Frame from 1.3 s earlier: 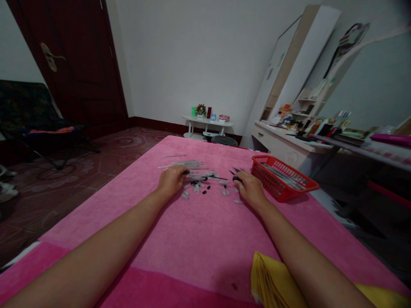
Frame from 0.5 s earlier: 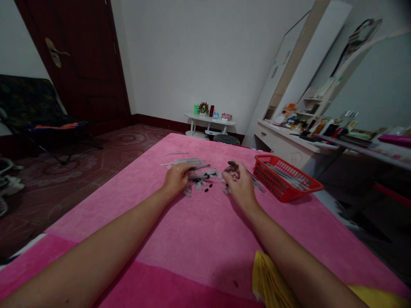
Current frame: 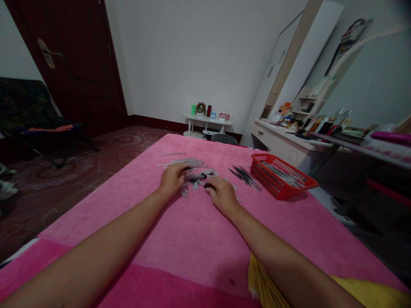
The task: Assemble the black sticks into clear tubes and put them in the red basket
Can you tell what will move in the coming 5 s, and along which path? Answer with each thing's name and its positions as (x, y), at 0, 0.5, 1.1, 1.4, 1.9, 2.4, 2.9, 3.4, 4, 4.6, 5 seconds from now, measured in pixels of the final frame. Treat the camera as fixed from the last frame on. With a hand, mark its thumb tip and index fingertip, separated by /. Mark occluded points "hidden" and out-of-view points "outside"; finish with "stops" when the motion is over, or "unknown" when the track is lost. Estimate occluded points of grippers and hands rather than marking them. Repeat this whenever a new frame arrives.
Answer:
clear pen tube: (191, 169) (198, 178) (198, 181) (198, 180) (202, 179) (202, 180) (202, 178) (201, 178) (201, 179) (202, 179) (194, 172)
left hand: (187, 171)/(193, 167) (190, 178)/(197, 176) (189, 181)/(198, 180) (192, 181)/(200, 179) (196, 181)/(203, 179) (197, 180)/(201, 178) (194, 179)/(201, 177) (194, 180)/(201, 178) (194, 181)/(202, 179) (195, 182)/(203, 180) (192, 175)/(198, 172)
right hand: (208, 188)/(205, 187) (215, 185)/(214, 185) (214, 186)/(213, 186) (216, 184)/(214, 185) (218, 182)/(219, 192) (217, 179)/(218, 189) (217, 181)/(218, 187) (217, 180)/(217, 185) (217, 181)/(218, 185) (217, 181)/(219, 189) (224, 177)/(223, 185)

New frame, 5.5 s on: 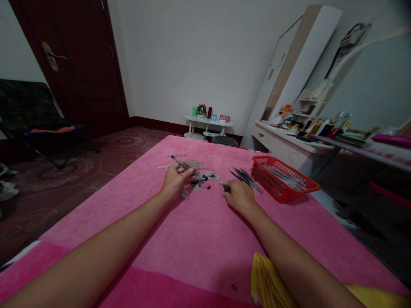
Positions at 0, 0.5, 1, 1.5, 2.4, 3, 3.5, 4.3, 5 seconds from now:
clear pen tube: (184, 166) (189, 169) (191, 171) (192, 174) (195, 178) (193, 174) (194, 175) (282, 155) hidden
left hand: (195, 169)/(190, 166) (202, 172)/(195, 170) (204, 173)/(196, 172) (207, 175)/(198, 176) (210, 183)/(199, 181) (207, 177)/(199, 177) (208, 178)/(197, 178) (183, 175)/(185, 171) (188, 181)/(191, 179)
right hand: (225, 193)/(227, 191) (217, 189)/(217, 186) (214, 189)/(213, 186) (217, 187)/(215, 186) (215, 192)/(217, 193) (214, 186)/(215, 185) (216, 186)/(216, 189) (287, 161)/(289, 160) (247, 181)/(245, 178)

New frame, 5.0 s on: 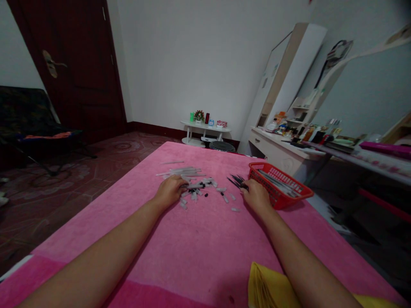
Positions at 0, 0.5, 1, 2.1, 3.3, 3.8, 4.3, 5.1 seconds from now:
clear pen tube: (187, 186) (192, 184) (192, 180) (196, 183) (191, 180) (190, 181) (192, 182) (193, 185)
black pen refill: hidden (244, 188) (220, 182) (215, 184) hidden hidden hidden hidden
left hand: (185, 189)/(189, 186) (186, 187)/(190, 186) (183, 180)/(188, 179) (186, 182)/(191, 181) (185, 180)/(188, 180) (186, 180)/(190, 179) (189, 183)/(193, 182) (189, 186)/(194, 184)
right hand: (243, 189)/(241, 185) (246, 192)/(246, 192) (233, 186)/(227, 186) (228, 185)/(221, 185) (209, 196)/(207, 194) (207, 195)/(205, 193) (206, 193)/(204, 193) (206, 193)/(201, 190)

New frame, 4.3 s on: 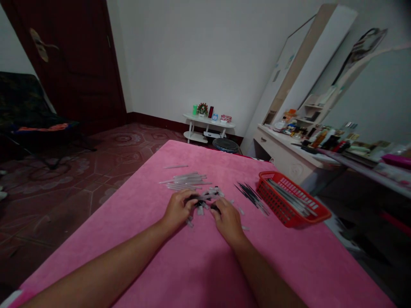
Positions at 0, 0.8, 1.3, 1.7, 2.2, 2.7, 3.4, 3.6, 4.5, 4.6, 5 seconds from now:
small pen tip: (211, 206) (212, 205) (226, 199) (220, 200) (222, 198) (215, 205) (224, 199) (223, 200) (220, 203) stops
right hand: (214, 209)/(211, 209) (214, 210)/(209, 205) (229, 200)/(226, 199) (221, 202)/(219, 200) (224, 200)/(220, 199) (220, 209)/(213, 205) (226, 201)/(225, 200) (225, 202)/(224, 199) (222, 204)/(221, 201) stops

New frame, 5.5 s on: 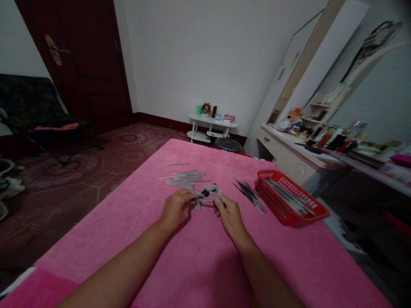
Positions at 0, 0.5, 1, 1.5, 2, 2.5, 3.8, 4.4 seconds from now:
clear pen tube: (203, 198) (201, 199) (202, 201) (202, 201) (201, 200) (202, 201) (177, 185) (179, 185)
clear pen cap: hidden hidden hidden hidden hidden hidden (226, 198) (217, 196)
left hand: (192, 201)/(200, 198) (191, 202)/(199, 198) (191, 202)/(200, 199) (192, 202)/(200, 199) (191, 202)/(199, 199) (192, 203)/(200, 200) (184, 187)/(180, 184) (187, 188)/(181, 184)
right hand: (215, 199)/(216, 208) (213, 201)/(213, 205) (214, 201)/(215, 211) (213, 202)/(214, 207) (214, 201)/(214, 207) (213, 202)/(214, 212) (227, 200)/(226, 194) (218, 199)/(215, 191)

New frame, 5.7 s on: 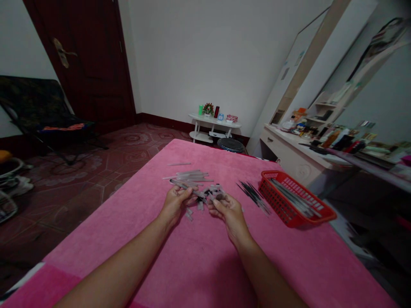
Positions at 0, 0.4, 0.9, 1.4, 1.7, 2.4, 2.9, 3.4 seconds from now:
clear pen tube: (186, 187) (186, 189) (189, 192) (190, 196) (194, 195) (304, 190) hidden hidden
clear pen cap: (211, 198) (208, 199) (206, 202) (207, 206) (208, 205) hidden hidden hidden
left hand: (194, 189)/(191, 186) (195, 189)/(191, 187) (198, 194)/(194, 194) (200, 199)/(191, 197) (203, 199)/(196, 196) (197, 190)/(196, 193) (192, 193)/(195, 191) (193, 197)/(199, 193)
right hand: (214, 200)/(216, 199) (211, 201)/(211, 199) (208, 205)/(207, 201) (211, 206)/(210, 210) (209, 206)/(209, 210) (310, 196)/(315, 197) (269, 186)/(265, 184) (247, 203)/(246, 202)

